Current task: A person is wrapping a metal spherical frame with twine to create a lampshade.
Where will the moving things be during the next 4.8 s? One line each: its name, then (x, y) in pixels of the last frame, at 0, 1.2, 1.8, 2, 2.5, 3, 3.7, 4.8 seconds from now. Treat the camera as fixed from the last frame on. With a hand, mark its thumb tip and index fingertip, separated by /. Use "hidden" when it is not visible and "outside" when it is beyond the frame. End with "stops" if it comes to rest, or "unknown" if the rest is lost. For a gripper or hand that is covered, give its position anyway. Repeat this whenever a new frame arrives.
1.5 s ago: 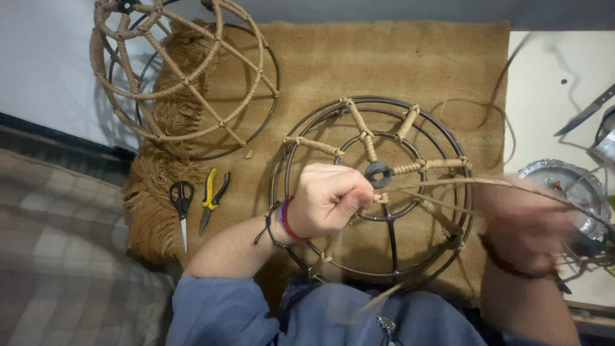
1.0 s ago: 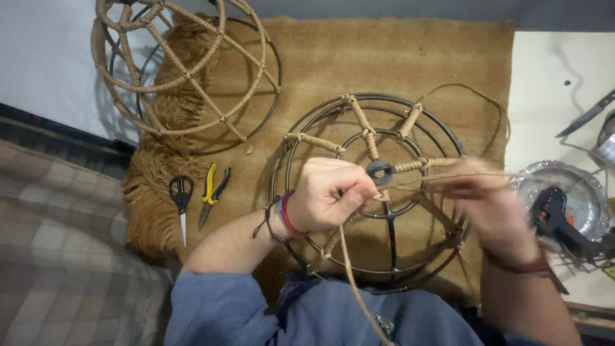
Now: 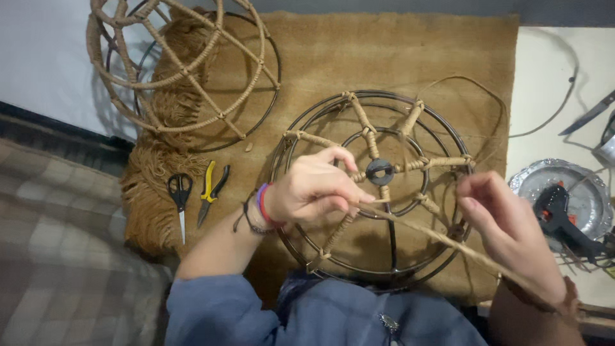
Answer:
long strand of jute twine: (442, 238) (424, 161) (444, 140) (446, 150) (379, 287) (379, 294) (423, 221) (468, 192)
left hand: (345, 208)/(357, 211) (335, 212)/(345, 219) (412, 209)/(399, 191) (414, 208)/(399, 199) (361, 227)/(356, 236) (335, 219)/(331, 234) (351, 217)/(355, 226) (362, 195)/(358, 211)
right hand: (473, 200)/(456, 192) (383, 206)/(374, 213) (424, 195)/(411, 196) (430, 188)/(422, 200) (440, 188)/(419, 193) (495, 323)/(475, 275) (482, 209)/(462, 220) (528, 167)/(500, 164)

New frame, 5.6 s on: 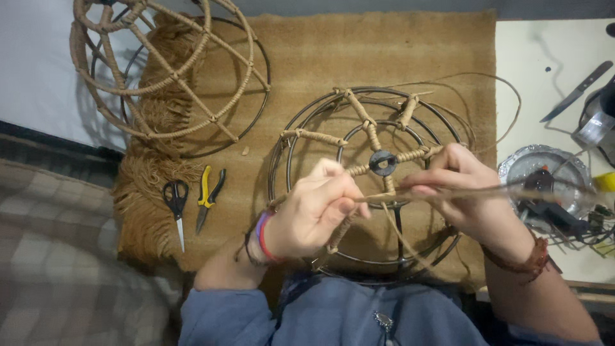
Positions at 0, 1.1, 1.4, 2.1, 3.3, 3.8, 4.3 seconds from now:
long strand of jute twine: (432, 195) (459, 250) (468, 275) (484, 314) (490, 184) (497, 317) (399, 271)
left hand: (350, 209)/(363, 209) (384, 211)/(375, 212) (387, 216)/(379, 212) (392, 226)/(375, 221) (382, 216)/(384, 207) (379, 217)/(386, 211) (380, 217)/(385, 215)
right hand: (417, 190)/(407, 180) (477, 147)/(453, 156) (447, 264)/(431, 244) (496, 273)/(479, 248) (586, 146)/(587, 129) (456, 170)/(451, 146) (444, 178)/(438, 156)

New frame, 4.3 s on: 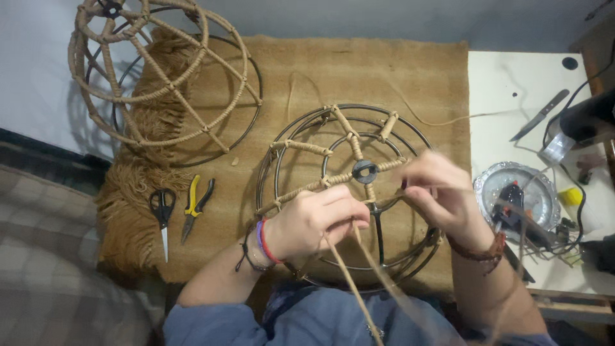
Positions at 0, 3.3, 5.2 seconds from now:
long strand of jute twine: (380, 272) (370, 301) (381, 319)
right hand: (420, 186)/(415, 166) (460, 191)/(444, 187) (552, 176)/(523, 179)

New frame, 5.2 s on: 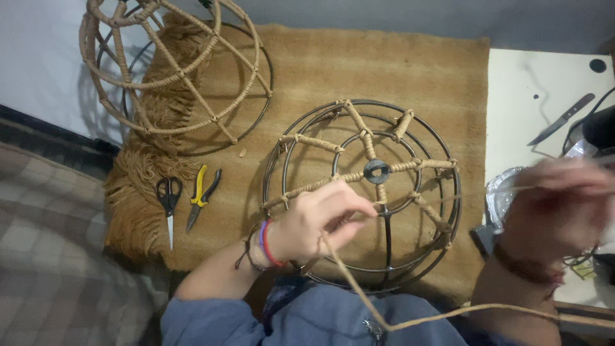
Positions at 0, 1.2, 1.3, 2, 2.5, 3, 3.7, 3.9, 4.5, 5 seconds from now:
partly wrapped black wire lampshade frame: (363, 192) (368, 184) (368, 185) (376, 185) (375, 189) (366, 197) stops
long strand of jute twine: (386, 325) (429, 243) (429, 244) (461, 239) (438, 259) (428, 268) (435, 201) (437, 210) (448, 256) (444, 246)
left hand: (363, 223)/(371, 213) (350, 211)/(352, 206) (351, 209)/(353, 206) (416, 212)/(402, 195) (392, 224)/(388, 223) (387, 222)/(382, 224) (376, 216)/(378, 216) (376, 220)/(378, 219) (369, 232)/(379, 225) (370, 223)/(376, 219)
right hand: (578, 186)/(545, 187) (398, 210)/(373, 210) (397, 211)/(372, 214) (425, 191)/(415, 206) (435, 199)/(423, 191) (478, 328)/(452, 275) (485, 194)/(483, 207) (503, 227)/(479, 183) (458, 178)/(439, 179) (488, 186)/(472, 187)

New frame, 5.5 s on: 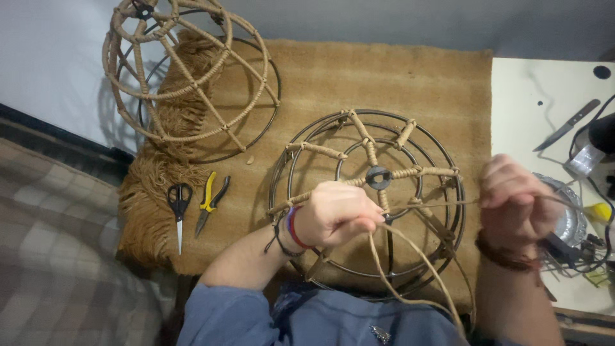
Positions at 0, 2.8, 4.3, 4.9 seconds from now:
long strand of jute twine: (423, 258) (410, 271) (404, 280) (404, 277)
left hand: (370, 226)/(380, 222) (358, 230)/(367, 227) (348, 227)/(362, 226) (350, 229)/(364, 224)
right hand: (523, 195)/(490, 204) (469, 207)/(440, 203) (447, 202)/(428, 189) (475, 215)/(452, 216)

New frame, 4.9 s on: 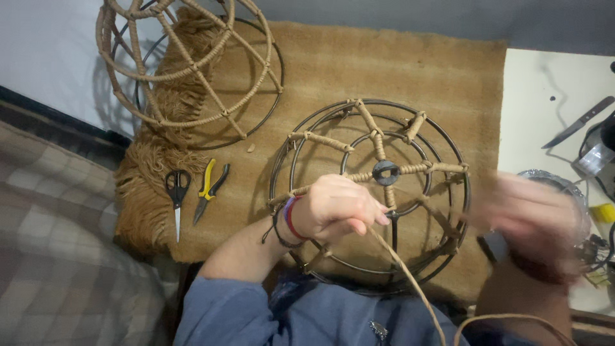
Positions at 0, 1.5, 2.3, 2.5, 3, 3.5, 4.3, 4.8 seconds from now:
partly wrapped black wire lampshade frame: (371, 194) (371, 194) (374, 186) (372, 181) (374, 191) (379, 195) (386, 192) (381, 173)
long strand of jute twine: (413, 282) (424, 279) (383, 268) (377, 261) (377, 289) (441, 241) (450, 272) (422, 213)
left hand: (361, 231)/(374, 225) (363, 226)/(379, 225) (372, 209)/(370, 208) (367, 208)/(366, 204) (409, 195)/(402, 189) (425, 222)/(406, 202) (424, 202)/(414, 206) (391, 234)/(387, 239)
right hand: (490, 220)/(464, 219) (435, 221)/(420, 189) (393, 233)/(378, 212) (391, 220)/(374, 200) (400, 225)/(397, 232) (410, 220)/(407, 228) (390, 248)/(407, 262) (389, 226)/(399, 238)

